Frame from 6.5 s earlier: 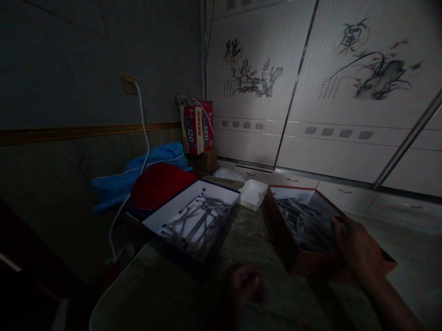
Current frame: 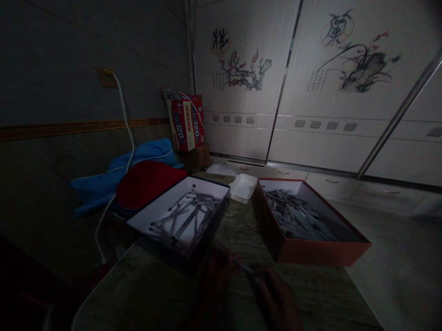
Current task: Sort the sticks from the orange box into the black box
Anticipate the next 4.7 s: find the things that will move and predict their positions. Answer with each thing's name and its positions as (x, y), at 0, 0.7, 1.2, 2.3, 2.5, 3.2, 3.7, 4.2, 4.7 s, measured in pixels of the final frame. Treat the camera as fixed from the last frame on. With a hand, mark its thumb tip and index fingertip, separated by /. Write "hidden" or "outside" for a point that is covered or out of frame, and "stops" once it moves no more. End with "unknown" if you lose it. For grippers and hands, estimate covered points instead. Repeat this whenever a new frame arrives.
gray pen-like stick: (242, 266) (243, 266) (241, 263) (242, 263) (241, 264) (232, 258) (235, 262) (238, 268) hidden
left hand: (229, 254)/(229, 253) (230, 254)/(229, 253) (229, 255)/(228, 254) (228, 255)/(227, 254) (229, 255)/(229, 254) (228, 254)/(227, 253) (231, 255)/(227, 254) (237, 263)/(240, 260) (236, 260)/(240, 262)
right hand: (255, 277)/(253, 279) (256, 276)/(252, 275) (256, 276)/(252, 281) (260, 268)/(258, 274) (253, 270)/(254, 282) unknown

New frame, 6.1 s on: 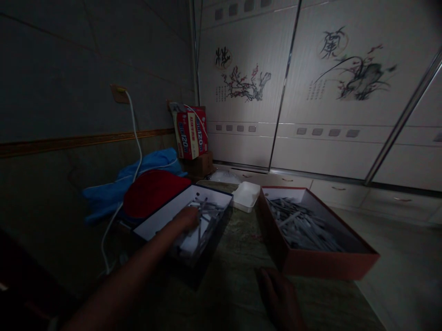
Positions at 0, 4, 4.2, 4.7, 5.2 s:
gray pen-like stick: hidden (245, 292) (248, 288) (246, 278) (249, 277)
right hand: (262, 271)/(258, 281) (308, 217)/(309, 205) (288, 251)/(282, 249) (264, 290)/(260, 300) (268, 287)/(263, 295)

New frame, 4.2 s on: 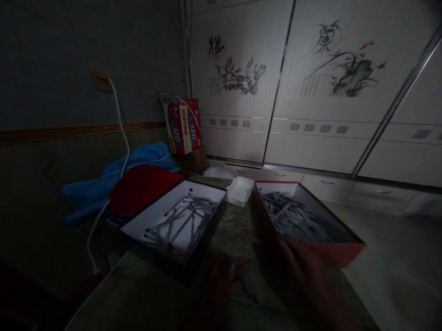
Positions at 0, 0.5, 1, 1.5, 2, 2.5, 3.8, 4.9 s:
gray pen-like stick: (241, 282) (239, 272) (243, 271) (242, 270) (242, 269) (241, 267) (240, 268) (229, 265)
right hand: (281, 245)/(275, 242) (257, 283)/(253, 293) (261, 280)/(255, 288) (260, 280)/(255, 281) (263, 280)/(254, 278) (261, 280)/(254, 281) (260, 280)/(253, 279) (335, 248)/(338, 262)

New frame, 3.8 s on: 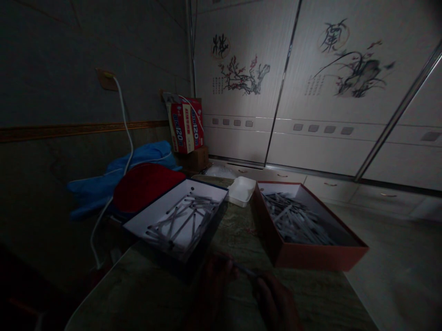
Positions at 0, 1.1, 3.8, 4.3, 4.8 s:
black box with white interior: (178, 222) (178, 222) (178, 236) (185, 240) (182, 241)
gray pen-like stick: (240, 268) (229, 264) hidden hidden hidden
left hand: (232, 259)/(228, 260) (229, 258)/(227, 258) (155, 262)/(142, 251) (148, 262)/(139, 249) (145, 251)/(139, 240)
right hand: (260, 280)/(253, 279) (337, 250)/(339, 265) (209, 269)/(200, 259) (197, 219)/(210, 195) (202, 262)/(186, 223)

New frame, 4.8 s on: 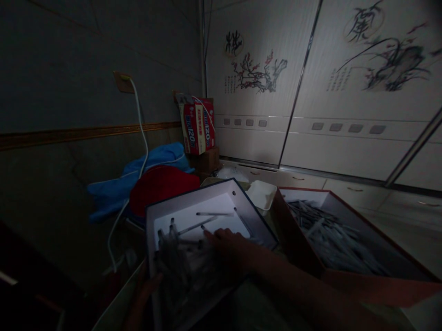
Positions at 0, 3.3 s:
black box with white interior: (200, 250) (196, 226)
left hand: (164, 264)/(158, 250) (266, 169)/(265, 175)
right hand: (225, 279)/(205, 232) (256, 181)/(259, 180)

